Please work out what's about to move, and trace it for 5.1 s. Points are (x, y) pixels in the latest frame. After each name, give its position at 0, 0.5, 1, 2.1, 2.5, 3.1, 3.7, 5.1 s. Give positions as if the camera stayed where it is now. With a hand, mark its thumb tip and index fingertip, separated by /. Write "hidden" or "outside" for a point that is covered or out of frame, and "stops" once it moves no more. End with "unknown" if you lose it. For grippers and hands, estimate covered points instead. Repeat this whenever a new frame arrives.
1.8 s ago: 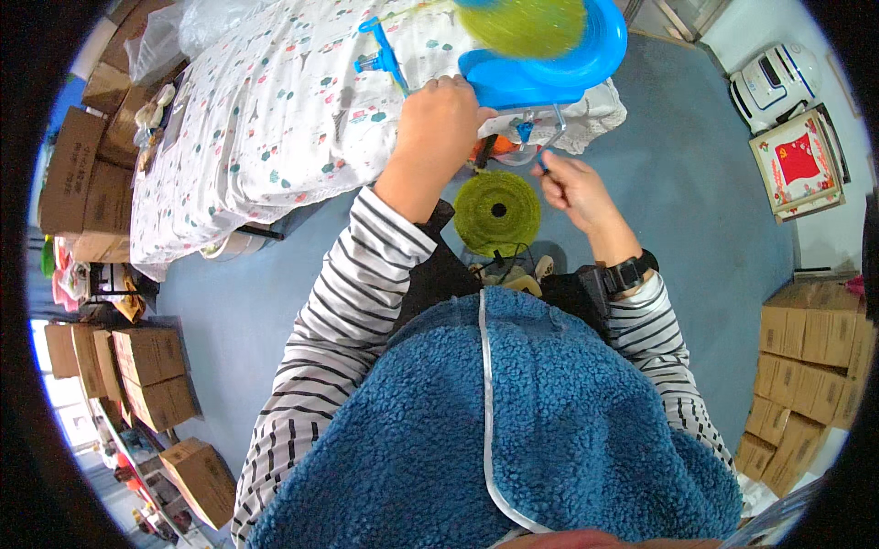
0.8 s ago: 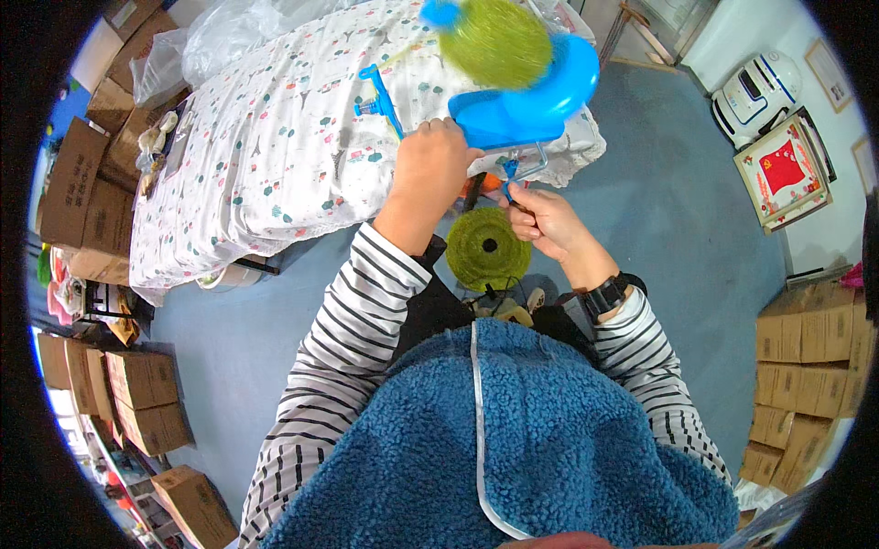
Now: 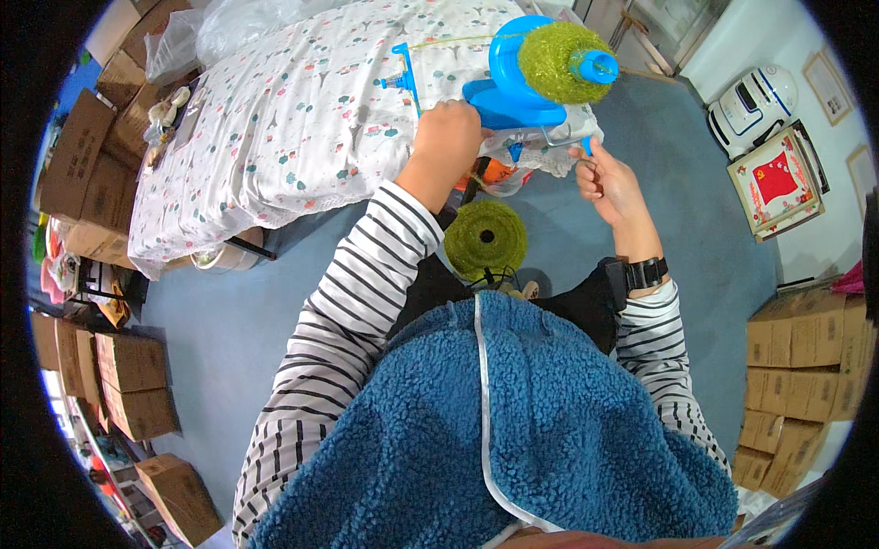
green yarn ball: (564, 62) (569, 63) (569, 63) (569, 63) (569, 63) (569, 63) (570, 35) (553, 57)
left hand: (490, 138)/(463, 124) outside (274, 85)/(273, 86) (678, 285)/(674, 274) (670, 397)/(667, 385) (481, 132)/(482, 83) (482, 134)/(478, 81) (476, 125)/(483, 86)
right hand: (594, 140)/(577, 158) (427, 170)/(427, 168) (323, 335)/(324, 325) (607, 165)/(609, 177) (670, 162)/(665, 164) (597, 135)/(582, 158) (578, 122)/(561, 142) (590, 123)/(576, 138)

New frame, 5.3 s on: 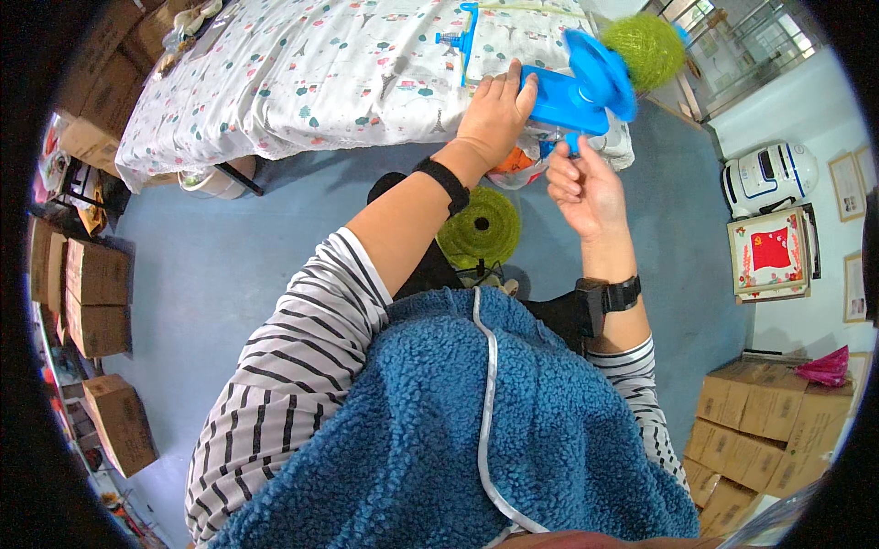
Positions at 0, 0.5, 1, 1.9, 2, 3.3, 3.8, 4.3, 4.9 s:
green yarn ball: (643, 52) (587, 39) (652, 58) (648, 53) (657, 71) (635, 82) (615, 43) (645, 51) (645, 51)
left hand: (515, 110)/(533, 73) (512, 111)/(533, 73) (508, 114)/(531, 75) (510, 109)/(529, 75) (511, 110)/(530, 75) (512, 111)/(530, 75) (509, 111)/(526, 81) (420, 58)/(414, 41) (436, 64)/(432, 51)
right hand: (586, 137)/(563, 151) (594, 173)/(580, 185) (626, 141)/(603, 152) (633, 159)/(614, 170) (635, 156)/(615, 166) (602, 138)/(577, 152) (566, 170)/(551, 186) (579, 173)/(564, 192) (452, 182)/(415, 162)

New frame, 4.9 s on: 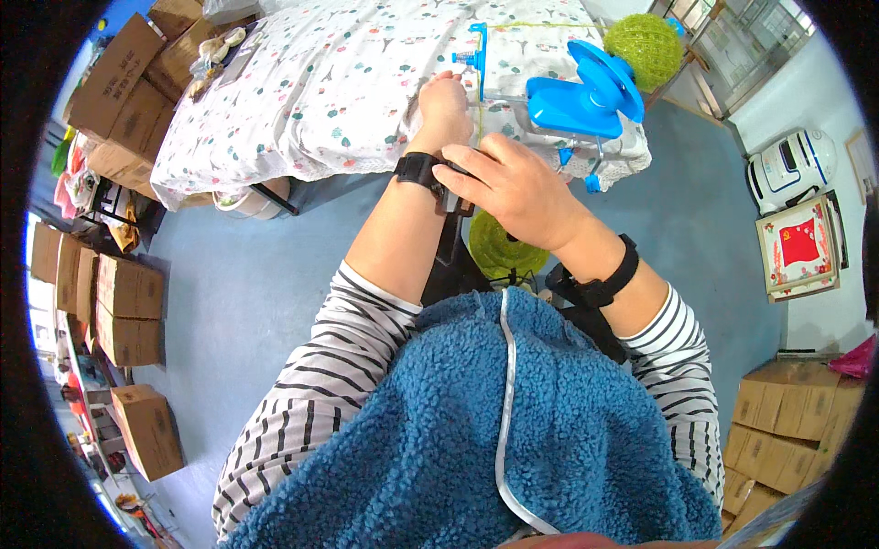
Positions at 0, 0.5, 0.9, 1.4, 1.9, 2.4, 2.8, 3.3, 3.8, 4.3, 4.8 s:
green yarn ball: (641, 52) (641, 52) (641, 52) (644, 54) (656, 70) (588, 38) (607, 30) (650, 88) (597, 38) (637, 85) (618, 42)
left hand: (455, 82)/(451, 70) (458, 88)/(451, 76) (494, 125)/(504, 111) (557, 142)/(538, 70) (562, 140)/(538, 71) (560, 140)/(538, 69) (560, 143)/(538, 69) (563, 141)/(538, 69) (558, 138)/(536, 72) stops
right hand: (476, 190)/(441, 173) (473, 182)/(439, 166) (589, 159)/(598, 151) (602, 176)/(585, 188) (650, 157)/(631, 167) (573, 156)/(558, 175) (615, 175)/(604, 191) (626, 140)/(602, 158) (579, 174)/(567, 193) (645, 151)/(626, 166) (566, 161)/(550, 183)

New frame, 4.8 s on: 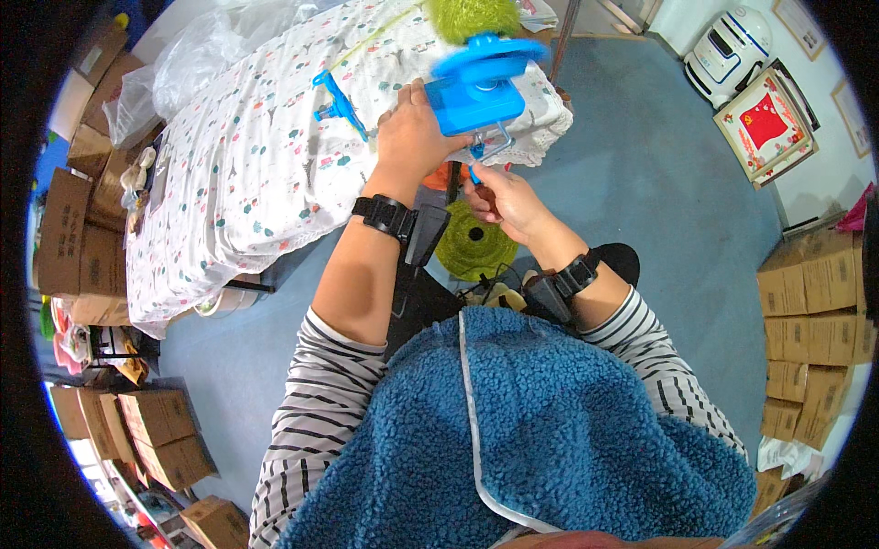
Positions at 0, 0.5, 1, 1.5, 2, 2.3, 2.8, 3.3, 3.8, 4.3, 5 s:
green yarn ball: (475, 15) (460, 45) (529, 32) (473, 24) (444, 40) (448, 39) (539, 32) (453, 14) (528, 56) (518, 14) (538, 25)
right hand: (478, 160)/(471, 190) (559, 126)/(548, 150) (473, 153)/(467, 190) (551, 131)/(545, 161) (471, 151)/(473, 187) (503, 165)/(510, 184) (532, 109)/(545, 138) (474, 169)/(498, 186) (542, 120)/(567, 141) (462, 169)/(487, 180) (548, 107)/(548, 128)

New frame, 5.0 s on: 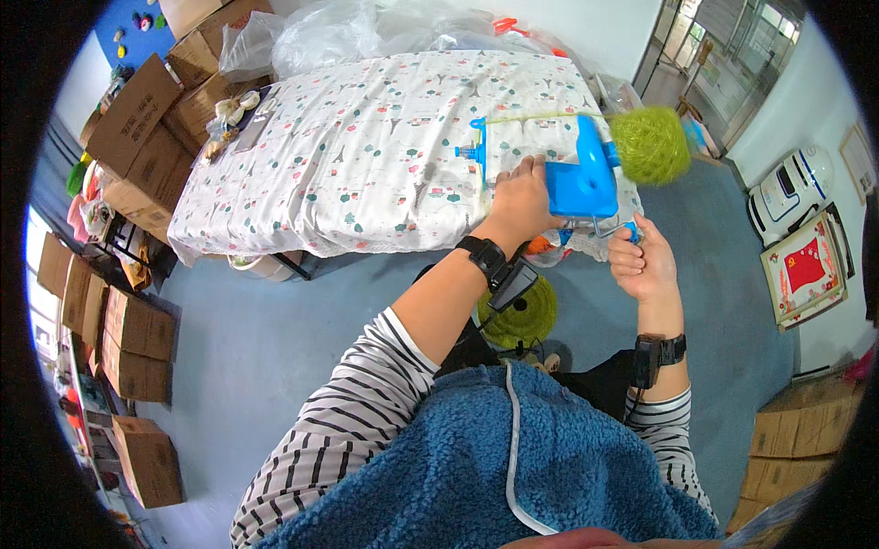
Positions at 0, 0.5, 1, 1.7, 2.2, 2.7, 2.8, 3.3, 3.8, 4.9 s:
green yarn ball: (650, 145) (623, 117) (653, 150) (611, 155) (642, 130) (580, 123) (616, 116) (607, 153) (648, 143) (583, 142)
right hand: (634, 217)/(630, 235) (588, 225)/(561, 240) (594, 251)/(583, 268) (588, 226)/(573, 246) (611, 250)/(602, 267) (614, 221)/(596, 243) (592, 224)/(576, 248) (601, 252)/(594, 271) (613, 219)/(600, 242) (616, 222)/(599, 248)

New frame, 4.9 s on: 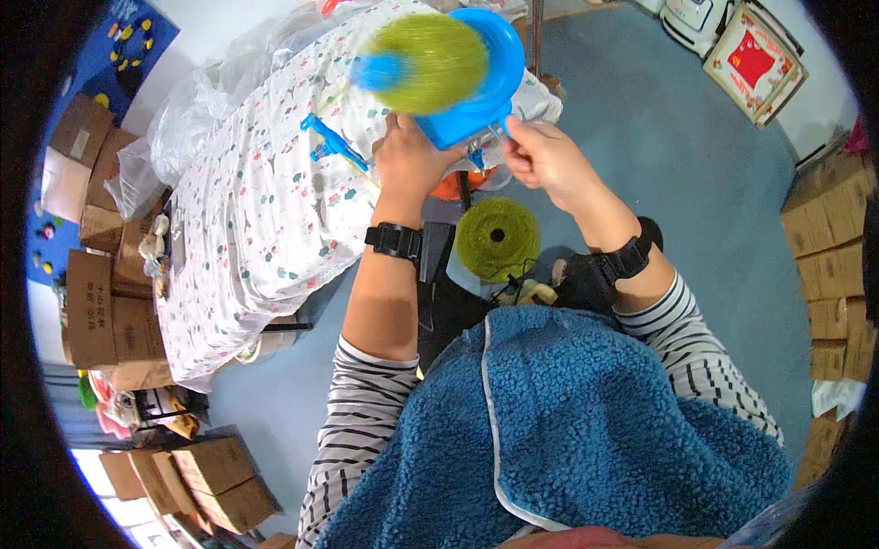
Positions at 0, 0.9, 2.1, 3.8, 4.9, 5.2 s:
green yarn ball: (424, 65) (408, 52) (419, 62) (464, 31) (410, 61) (421, 66)
right hand: (509, 118)/(509, 154) (533, 111)/(533, 145) (508, 116)/(508, 152) (513, 162)/(515, 188) (518, 159)/(524, 182) (543, 116)/(546, 147)

